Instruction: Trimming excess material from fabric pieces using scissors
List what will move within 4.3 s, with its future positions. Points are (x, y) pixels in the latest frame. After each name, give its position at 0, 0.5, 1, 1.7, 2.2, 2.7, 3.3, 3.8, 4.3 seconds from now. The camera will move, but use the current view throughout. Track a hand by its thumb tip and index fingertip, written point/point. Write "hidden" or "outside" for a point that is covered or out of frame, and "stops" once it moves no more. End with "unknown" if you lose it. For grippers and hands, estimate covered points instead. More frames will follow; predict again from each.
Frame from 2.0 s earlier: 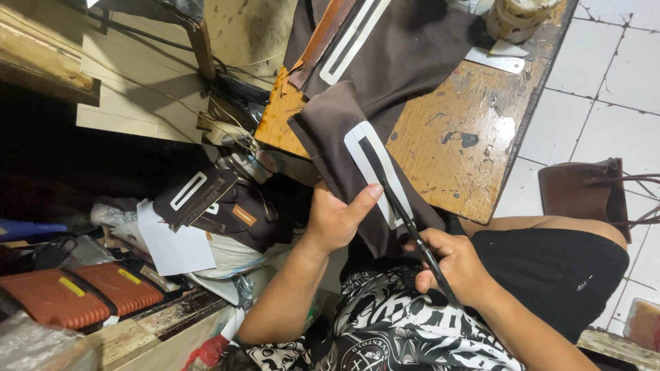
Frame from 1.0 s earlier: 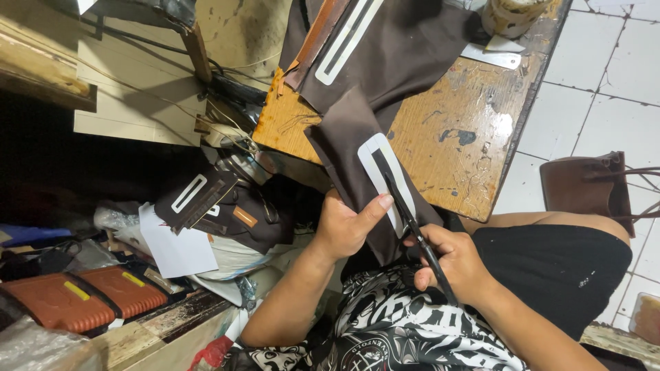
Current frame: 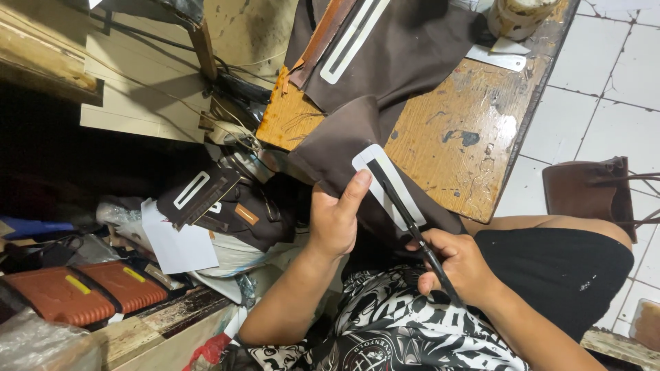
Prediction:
black scissors: (416, 234) (418, 235) (419, 236) (421, 237) (418, 235) (425, 244) stops
brown fabric piece with white slot frame: (371, 177) (374, 180) (378, 181) (381, 182) (379, 188) (371, 192) (376, 197) (375, 191) (373, 181)
left hand: (364, 173)/(363, 156) (371, 176)/(372, 162) (374, 179)/(377, 164) (378, 182)/(382, 171) (368, 174)/(373, 160) (367, 181)/(373, 179) (373, 186)/(379, 183) (374, 201)/(378, 183) (342, 166)/(334, 141)
right hand: (424, 286)/(412, 250) (422, 282)/(412, 249) (421, 280)/(411, 247) (419, 280)/(413, 246) (420, 281)/(412, 252) (434, 288)/(412, 259) (437, 289)/(419, 258) (420, 288)/(422, 256) (443, 296)/(413, 266)

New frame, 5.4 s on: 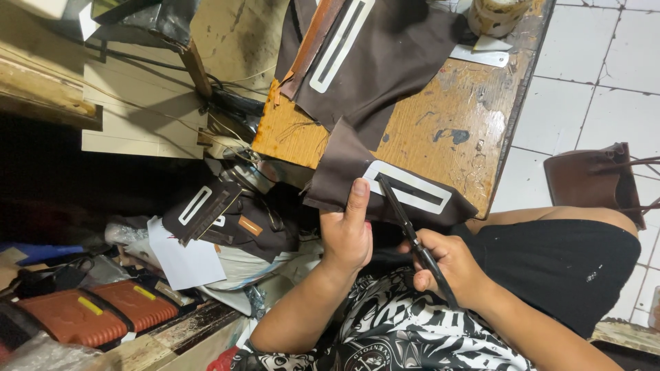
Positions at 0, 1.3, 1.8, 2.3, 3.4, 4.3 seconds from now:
black scissors: (415, 238) (476, 190) (532, 159) (482, 160) (468, 241) (440, 239)
brown fabric piece with white slot frame: (387, 185) (362, 190) (418, 198) (411, 191) (407, 170) (393, 176)
left hand: (359, 184)/(346, 159) (309, 223)/(320, 196) (358, 185)/(358, 164) (393, 218)/(392, 178) (403, 168)/(387, 138) (392, 182)/(377, 159)
right hand: (420, 276)/(404, 256) (411, 214)/(417, 190) (449, 206)/(464, 177) (450, 195)/(458, 172) (477, 277)/(446, 259) (434, 265)/(436, 267)

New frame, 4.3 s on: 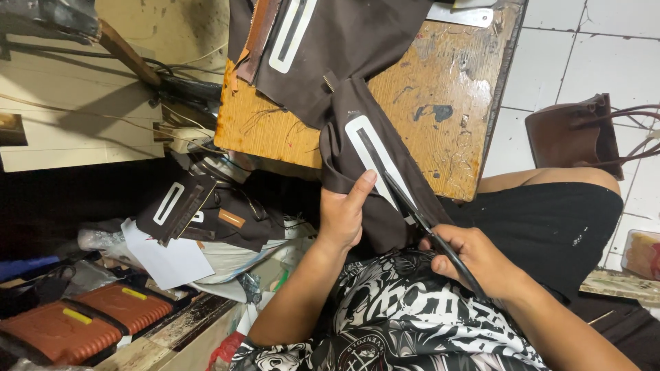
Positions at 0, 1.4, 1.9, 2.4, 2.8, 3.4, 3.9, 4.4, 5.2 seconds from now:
brown fabric piece with white slot frame: (373, 165) (377, 173) (372, 183) (372, 184) (369, 185) (369, 184) (370, 186) stops
left hand: (373, 172)/(354, 146) (384, 180)/(368, 165) (358, 167)/(345, 141) (364, 170)/(351, 141) (364, 172)/(351, 145) (369, 174)/(356, 154) (372, 177)/(362, 153) (376, 182)/(362, 158) (375, 190)/(362, 142)
right hand: (423, 259)/(426, 257) (413, 259)/(415, 243) (417, 265)/(421, 252) (433, 272)/(426, 261) (423, 272)/(417, 252) (426, 269)/(418, 253) (424, 268)/(416, 251) (416, 274)/(413, 245) (416, 270)/(416, 250)

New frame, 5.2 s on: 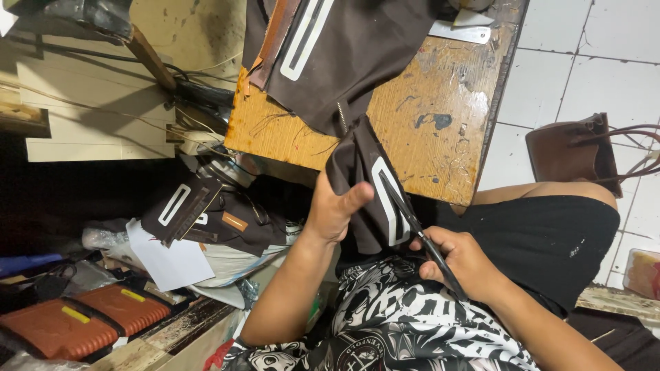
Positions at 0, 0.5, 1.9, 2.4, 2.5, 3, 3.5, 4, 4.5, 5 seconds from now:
black scissors: (421, 235) (423, 239) (433, 244) (437, 234) (445, 236) (413, 238) (413, 237) (406, 235) (404, 237) (410, 244)
brown fabric piece with white slot frame: (372, 189) (368, 186) (362, 192) (357, 178) (348, 169) (364, 179) (365, 169) (365, 164) (365, 164) (343, 151)
left hand: (377, 188)/(367, 144) (368, 169)/(357, 141) (372, 179)/(366, 155) (346, 163)/(334, 135) (333, 159)/(318, 129) (344, 174)/(325, 146) (345, 167)/(320, 139) (347, 165)/(323, 140) (350, 169)/(324, 144) (305, 145)/(282, 110)
right hand: (414, 270)/(415, 253) (419, 279)/(420, 255) (440, 291)/(429, 254) (450, 284)/(427, 246) (468, 290)/(434, 252) (428, 277)/(401, 261) (419, 278)/(398, 255) (417, 279)/(389, 249) (414, 278)/(386, 251) (431, 290)/(397, 266)

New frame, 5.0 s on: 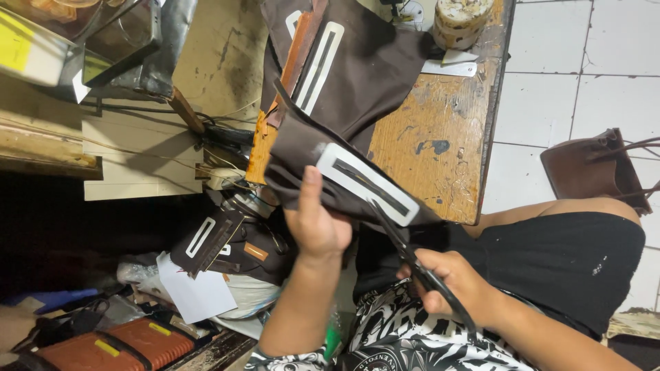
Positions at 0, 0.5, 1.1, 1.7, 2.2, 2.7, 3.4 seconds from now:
black scissors: (412, 260) (480, 178) (463, 143) (471, 145) (471, 152) stops
brown fabric piece with white slot frame: (345, 177) (341, 174) (333, 188) (333, 180) (356, 164) (338, 66) (326, 52)
left hand: (312, 174)/(292, 146) (299, 172)/(292, 168) (287, 204)/(274, 189) (349, 168)/(362, 148) (307, 139)/(318, 131) (345, 107)/(325, 58) (316, 97)/(308, 76)
right hand: (431, 300)/(403, 282) (475, 205)/(451, 194) (444, 161)/(441, 166) (445, 167)/(446, 166) (446, 172)/(445, 169) (440, 176)/(441, 171) (445, 174)/(447, 170)

